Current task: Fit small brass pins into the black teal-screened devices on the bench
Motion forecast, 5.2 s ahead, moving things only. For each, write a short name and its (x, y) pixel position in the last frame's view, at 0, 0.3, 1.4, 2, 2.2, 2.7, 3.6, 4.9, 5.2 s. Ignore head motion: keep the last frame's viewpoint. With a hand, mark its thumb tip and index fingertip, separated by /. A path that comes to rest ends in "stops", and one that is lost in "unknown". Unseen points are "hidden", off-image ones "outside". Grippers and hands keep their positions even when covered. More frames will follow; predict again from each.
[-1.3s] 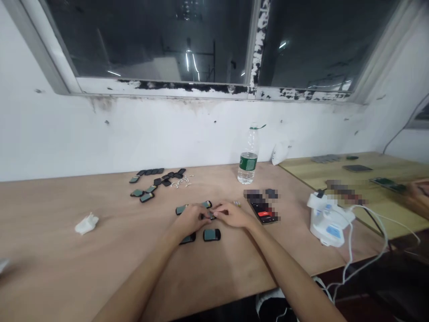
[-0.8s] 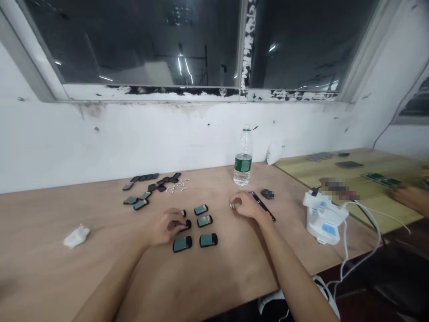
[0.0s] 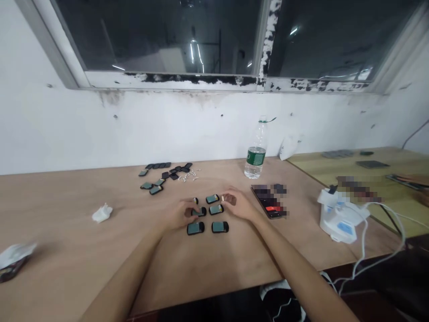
black teal-screened device: (196, 228) (196, 228) (196, 228) (196, 228) (197, 230) (198, 229) (205, 208) (191, 229) (190, 230)
small brass pin: (223, 198) (213, 205) (203, 205) (198, 213) stops
small brass pin: hidden hidden hidden (238, 196) (241, 196) (227, 198) (211, 206) (196, 228) (195, 229)
left hand: (197, 218)/(198, 216) (198, 213)/(201, 210) (197, 210)/(197, 208) (197, 220)/(191, 220) (199, 233)/(192, 229) (194, 236)/(197, 228) (205, 212)/(208, 209) (192, 234)/(191, 224) (198, 216)/(199, 218)
right hand: (222, 203)/(219, 199) (213, 208)/(211, 202) (224, 198)/(219, 189) (249, 205)/(237, 197) (248, 202)/(238, 196) (228, 202)/(224, 195) (214, 208)/(210, 210) (241, 200)/(239, 200) (237, 203)/(235, 204)

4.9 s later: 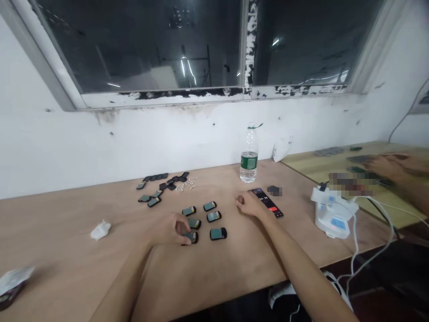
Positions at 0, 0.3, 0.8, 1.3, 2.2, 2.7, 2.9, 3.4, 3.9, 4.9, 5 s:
black teal-screened device: (218, 233) (218, 233) (218, 233) (217, 233) (206, 220) (207, 221) (215, 236) stops
small brass pin: (237, 201) (231, 205) (225, 205) (222, 212) (211, 216) (212, 218) (220, 235) stops
left hand: (191, 242)/(190, 233) (196, 224)/(197, 226) (196, 225)/(195, 226) (217, 239)/(220, 235) (207, 224)/(207, 224) (209, 226)/(209, 224) (217, 239)/(216, 237) (195, 209)/(186, 218) (175, 200)/(180, 217) (178, 202)/(183, 210) (179, 204)/(185, 204)
right hand: (238, 204)/(236, 204) (234, 208)/(233, 209) (228, 211)/(225, 209) (217, 215)/(221, 212) (211, 229)/(210, 216) (214, 216)/(211, 215) (222, 199)/(217, 208) (226, 196)/(222, 205) (231, 201)/(227, 203) (234, 210)/(229, 205) (234, 212)/(229, 209)

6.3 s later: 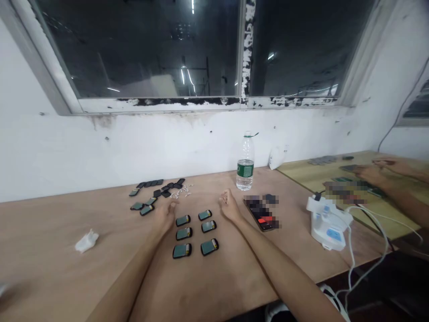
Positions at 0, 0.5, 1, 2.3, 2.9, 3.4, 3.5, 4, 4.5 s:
black teal-screened device: (183, 220) (183, 220) (183, 220) (180, 213) (197, 217) (198, 219) (199, 220) (194, 215) (186, 218)
small brass pin: (188, 218) (188, 218) (188, 218) (184, 211) (203, 215) (204, 217) (205, 217) (210, 207) (222, 208)
left hand: (175, 203)/(178, 203) (169, 212)/(177, 201) (178, 206)/(178, 195) (181, 216)/(183, 210) (197, 220)/(198, 218) (199, 223)/(200, 220) (199, 224)/(199, 222) (195, 218)/(192, 217) (192, 218)/(190, 216)
right hand: (221, 200)/(223, 196) (221, 204)/(223, 196) (218, 204)/(219, 201) (218, 209)/(214, 209) (204, 222)/(200, 215) (203, 223)/(205, 216) (204, 224)/(206, 218) (211, 208)/(211, 207) (224, 210)/(222, 212)

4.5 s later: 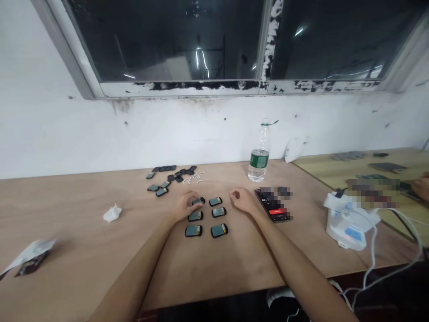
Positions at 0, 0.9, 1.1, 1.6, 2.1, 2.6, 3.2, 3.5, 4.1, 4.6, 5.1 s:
small brass pin: (223, 211) (223, 211) (223, 211) (223, 211) (223, 211) (223, 211) (220, 205) (221, 207) (235, 190) (235, 195) hidden
small brass pin: (219, 199) (217, 199) (217, 199) (220, 197) (235, 194) hidden hidden hidden hidden hidden hidden
left hand: (203, 203)/(201, 201) (210, 204)/(211, 202) (212, 205)/(212, 202) (215, 205)/(214, 200) (215, 205)/(215, 202) (221, 219)/(221, 212) (216, 210)/(215, 208) (217, 211)/(216, 210) (220, 216)/(218, 212) (219, 215)/(216, 210) (200, 219)/(201, 219)
right hand: (234, 198)/(231, 200) (217, 202)/(216, 199) (216, 202)/(217, 200) (219, 199)/(221, 197) (236, 194)/(236, 194) (232, 192)/(230, 195) (219, 211)/(220, 205) (220, 214)/(222, 206) (234, 188)/(236, 190) (236, 196)/(236, 199) (234, 191)/(235, 196)

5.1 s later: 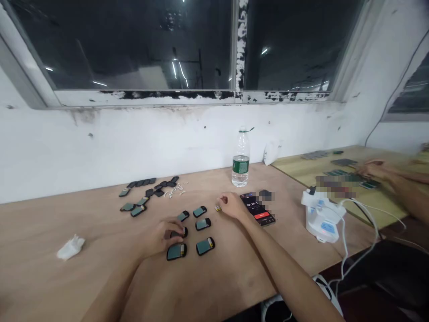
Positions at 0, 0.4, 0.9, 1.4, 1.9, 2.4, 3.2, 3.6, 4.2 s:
black teal-screened device: (179, 233) (179, 233) (190, 229) (190, 228) (189, 226) (183, 233) stops
black teal-screened device: (176, 251) (176, 251) (176, 251) (176, 251) (176, 251) (176, 251) (178, 253) (179, 250) (184, 233)
small brass pin: (184, 231) (184, 232) (195, 226) (196, 225) (197, 221) (213, 210) hidden hidden hidden
small brass pin: (182, 250) (182, 250) (182, 250) (182, 250) (182, 250) (182, 250) (183, 251) (185, 247) (192, 231)
left hand: (184, 238)/(186, 238) (179, 239)/(182, 234) (190, 232)/(193, 232) (190, 232)/(192, 232) (189, 231)/(188, 230) (183, 238)/(181, 237) (178, 271)/(172, 261) (176, 260)/(176, 251) (186, 239)/(187, 235)
right hand: (220, 201)/(221, 206) (210, 206)/(213, 212) (195, 233)/(194, 227) (194, 232)/(194, 225) (197, 222)/(198, 220) (214, 210)/(211, 212) (221, 194)/(217, 194) (211, 202)/(209, 205) (194, 240)/(192, 229)

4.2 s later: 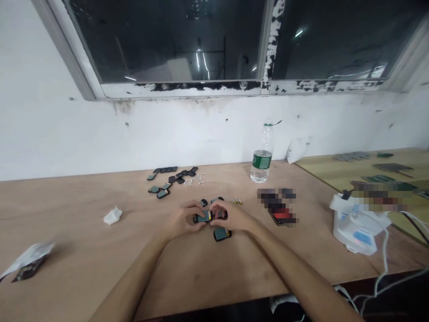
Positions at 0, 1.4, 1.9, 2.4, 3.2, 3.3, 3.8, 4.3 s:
black teal-screened device: (203, 216) (199, 230) (198, 231) (198, 232) (197, 233) (197, 233) (197, 233) hidden
black teal-screened device: (222, 233) (222, 233) (222, 233) (219, 232) (208, 213) (208, 211) (208, 213) (218, 225)
small brass pin: (210, 216) (241, 198) (241, 197) hidden hidden hidden hidden hidden
small brass pin: (227, 233) (227, 233) (227, 233) (225, 231) (214, 211) (214, 210) (215, 210) (229, 197)
left hand: (204, 222)/(205, 219) (196, 236)/(196, 231) (204, 238)/(200, 228) (213, 239)/(216, 230) (210, 216)/(209, 213) (209, 216)/(209, 212) (210, 218)/(208, 214) (218, 231)/(215, 225)
right hand: (212, 224)/(210, 214) (244, 196)/(246, 196) (244, 192)/(245, 194) (237, 191)/(234, 193) (214, 216)/(214, 211) (214, 215)/(213, 210) (215, 216)/(217, 211) (229, 197)/(228, 197)

